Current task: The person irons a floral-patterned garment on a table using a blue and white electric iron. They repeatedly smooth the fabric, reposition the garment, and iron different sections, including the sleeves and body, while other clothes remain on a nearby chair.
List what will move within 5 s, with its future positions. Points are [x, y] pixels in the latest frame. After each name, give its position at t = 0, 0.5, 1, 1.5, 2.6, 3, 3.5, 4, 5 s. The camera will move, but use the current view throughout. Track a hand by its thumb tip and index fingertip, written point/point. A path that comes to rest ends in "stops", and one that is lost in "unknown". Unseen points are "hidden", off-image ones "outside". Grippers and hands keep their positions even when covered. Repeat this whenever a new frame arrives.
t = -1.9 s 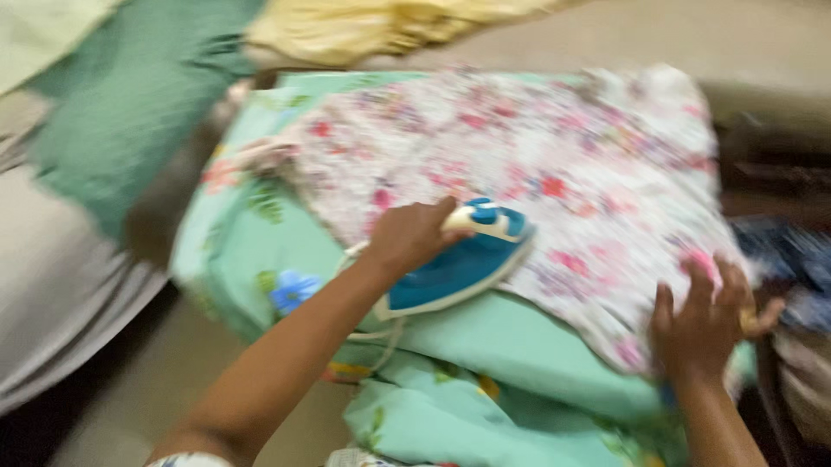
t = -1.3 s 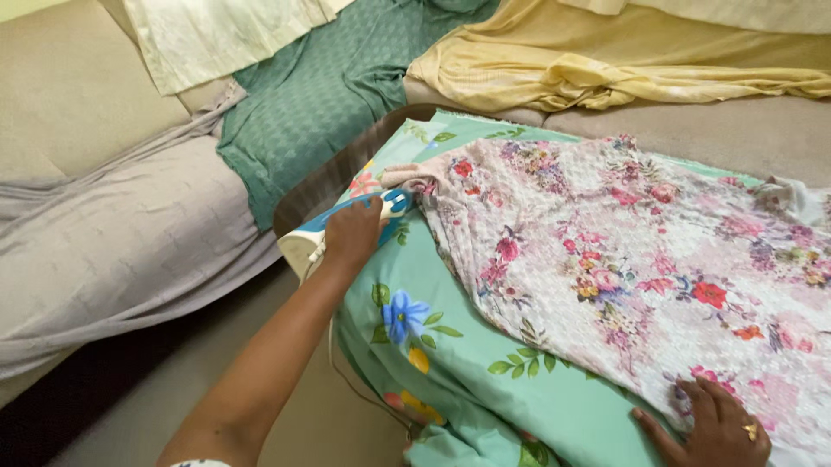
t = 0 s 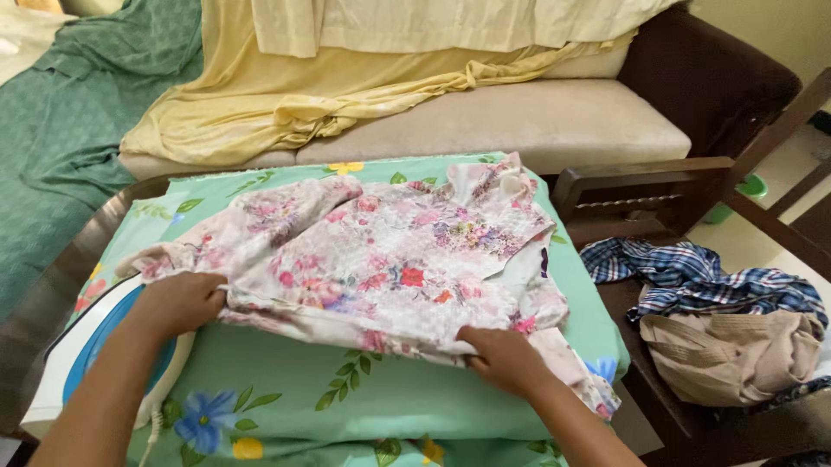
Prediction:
pink and white floral garment: [370, 259] [373, 274] [378, 267] [367, 269] [374, 273] [396, 267] [397, 265] [381, 266] [385, 252]
left hand: [218, 299]/[218, 298] [266, 288]/[267, 267] [438, 367]/[445, 331] [427, 349]/[429, 328] [337, 250]/[331, 245] [348, 201]/[356, 185] [357, 186]/[366, 175] [457, 182]/[459, 182] [454, 211]/[448, 195]
right hand: [471, 356]/[465, 341] [496, 325]/[496, 298] [553, 358]/[567, 361] [572, 316]/[580, 306] [533, 231]/[545, 234] [552, 227]/[562, 228] [546, 229]/[559, 230] [546, 223]/[555, 226] [552, 229]/[567, 214]

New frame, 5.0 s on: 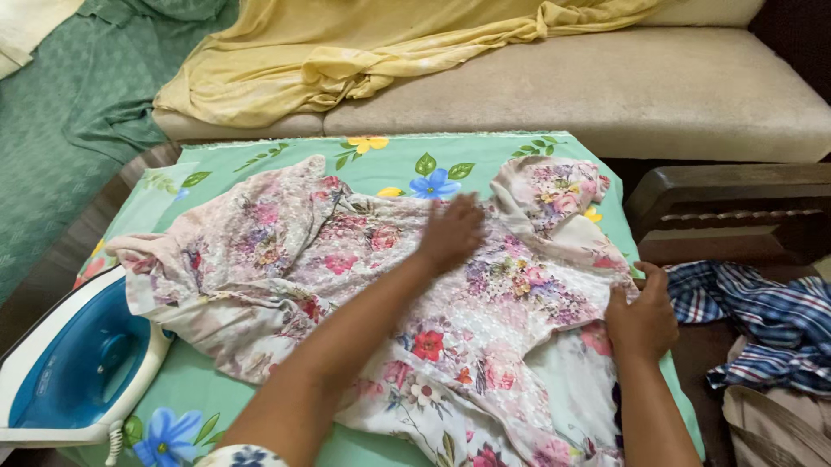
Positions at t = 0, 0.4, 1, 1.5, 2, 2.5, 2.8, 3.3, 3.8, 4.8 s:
pink and white floral garment: [377, 285] [399, 300] [379, 298] [355, 317] [362, 333] [358, 340] [352, 349] [367, 319] [375, 295] [389, 291]
left hand: [483, 231]/[479, 206] [400, 214]/[395, 195] [468, 283]/[465, 266] outside outside/[492, 449] outside outside [413, 300]/[412, 292] [500, 220]/[490, 212] [418, 219]/[419, 203]
right hand: [615, 284]/[644, 266] [613, 285]/[643, 266] [631, 282]/[658, 273] [599, 333]/[636, 309] [608, 363]/[644, 333] [608, 390]/[627, 372] [520, 398]/[536, 353] [598, 310]/[615, 298] [598, 248]/[610, 249] [596, 245]/[621, 252]

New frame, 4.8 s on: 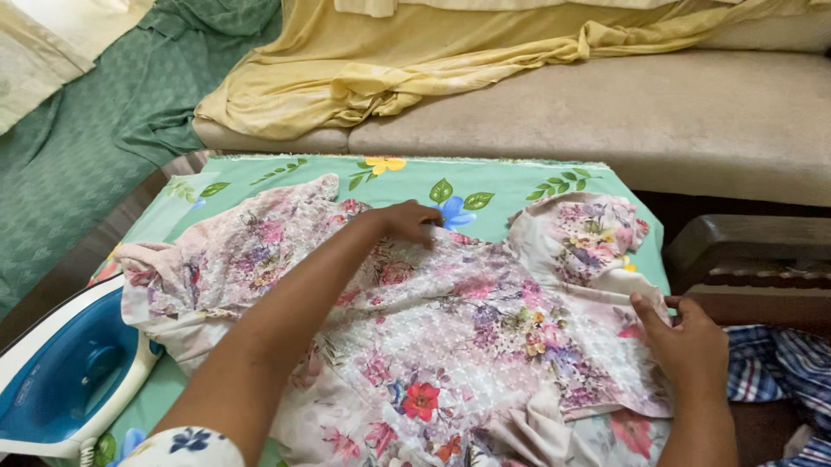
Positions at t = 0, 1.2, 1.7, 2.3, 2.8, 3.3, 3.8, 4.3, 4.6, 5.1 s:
pink and white floral garment: [396, 324] [399, 335] [399, 327] [406, 326] [391, 313] [389, 395] [376, 429] [378, 430] [376, 436] [366, 450]
left hand: [434, 247]/[438, 228] [378, 203]/[378, 201] [475, 237]/[468, 225] [536, 229]/[533, 214] [546, 214]/[527, 187] [549, 461]/[552, 397] outside outside/[572, 445] outside outside/[567, 465]
right hand: [635, 297]/[667, 305] [638, 309]/[663, 309] [643, 306]/[665, 306] [639, 304]/[664, 307] [643, 303]/[669, 307] [678, 323]/[702, 332] [619, 404]/[622, 390] [615, 400]/[659, 380] [650, 402]/[644, 379] [686, 428]/[734, 413]

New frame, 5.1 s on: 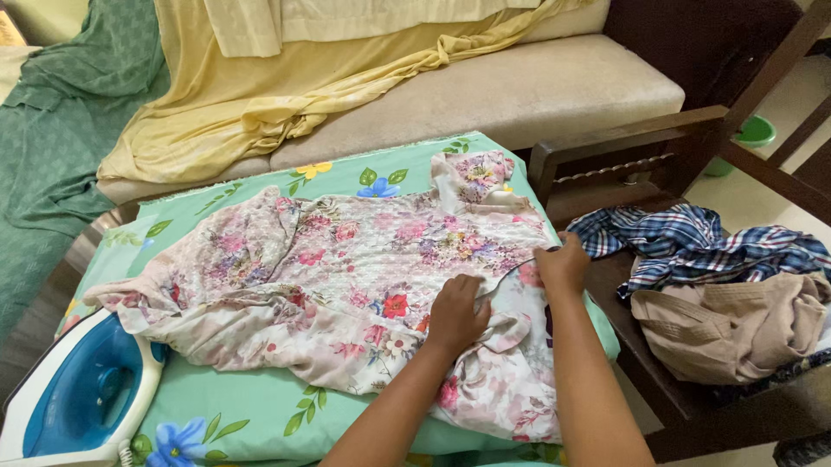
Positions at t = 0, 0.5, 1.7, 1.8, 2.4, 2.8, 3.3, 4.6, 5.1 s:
blue and white electric iron: [81, 389] [81, 389] [81, 389] [81, 389] [81, 389] [81, 389] [108, 359] [333, 283] [372, 271]
pink and white floral garment: [361, 275] [354, 275] [348, 274] [350, 273] [349, 271] [347, 289] stops
left hand: [485, 303]/[482, 282] [461, 288]/[447, 265] [474, 294]/[463, 286] [475, 295]/[464, 285] [472, 296]/[477, 283] [432, 291]/[427, 286] [181, 334]/[157, 335] [358, 240]/[343, 229] [389, 228]/[380, 207]
right hand: [539, 247]/[558, 230] [464, 260]/[482, 242] [529, 220]/[540, 215] [528, 221]/[542, 215] [479, 239]/[495, 219] [467, 256]/[514, 227] [374, 305]/[403, 268] [397, 320]/[412, 283] [405, 308]/[423, 274]

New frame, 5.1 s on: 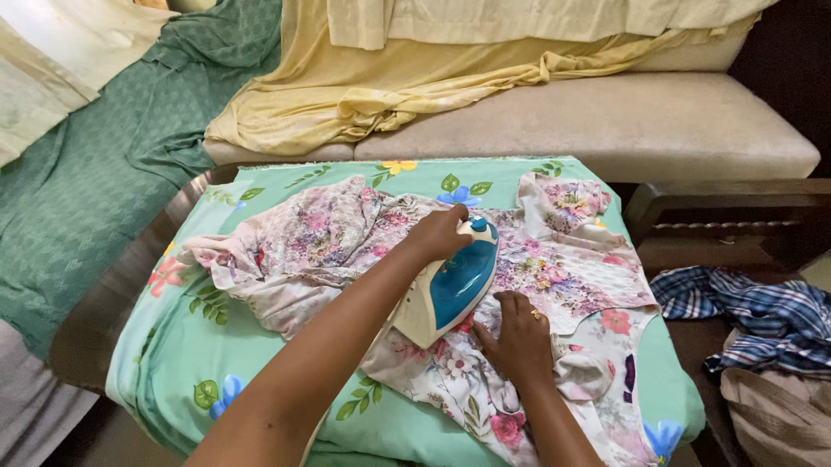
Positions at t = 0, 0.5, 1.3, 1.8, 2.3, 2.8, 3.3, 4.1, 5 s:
blue and white electric iron: [452, 282] [453, 286] [455, 295] [466, 257] [469, 278] [484, 268] [497, 281] [529, 290] [565, 277]
pink and white floral garment: [441, 305] [441, 305] [441, 305] [441, 305] [441, 305] [441, 305] [441, 305] [441, 305] [470, 302]
left hand: [471, 241]/[464, 218] [475, 237]/[469, 212] [471, 242]/[457, 206] [480, 211]/[471, 187] [484, 235]/[483, 212] [499, 222]/[491, 194] [518, 248]/[507, 223] [558, 263]/[525, 250] [583, 265]/[555, 245]
right hand: [475, 326]/[500, 295] [477, 329]/[500, 298] [477, 329]/[500, 302] [476, 324]/[501, 292] [510, 314]/[531, 282] [512, 311]/[543, 276] [539, 329]/[569, 291] [589, 319]/[610, 298] [652, 292]/[657, 286]

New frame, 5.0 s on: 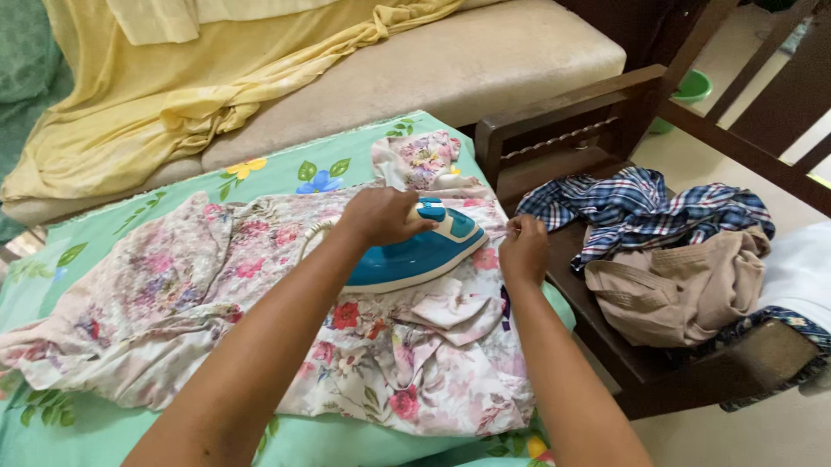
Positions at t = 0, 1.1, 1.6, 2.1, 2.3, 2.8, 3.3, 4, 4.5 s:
blue and white electric iron: [409, 246] [408, 230] [425, 242] [439, 235] [440, 233] [441, 236] [338, 278] [338, 237] [328, 265]
pink and white floral garment: [331, 298] [328, 296] [345, 298] [356, 293] [360, 289] [302, 313] stops
left hand: [433, 227]/[407, 213] [435, 202]/[408, 195] [452, 213]/[423, 205] [466, 208]/[439, 198] [468, 209]/[440, 198] [464, 218]/[440, 203] [360, 239]/[332, 233] [351, 193]/[327, 197] [335, 221]/[322, 187]
right hand: [508, 230]/[511, 224] [512, 237]/[524, 208] [515, 236]/[508, 231] [515, 222]/[518, 224] [516, 223]/[528, 219] [504, 231]/[533, 215] [474, 241]/[487, 217] [375, 280]/[392, 247] [374, 280]/[389, 247]

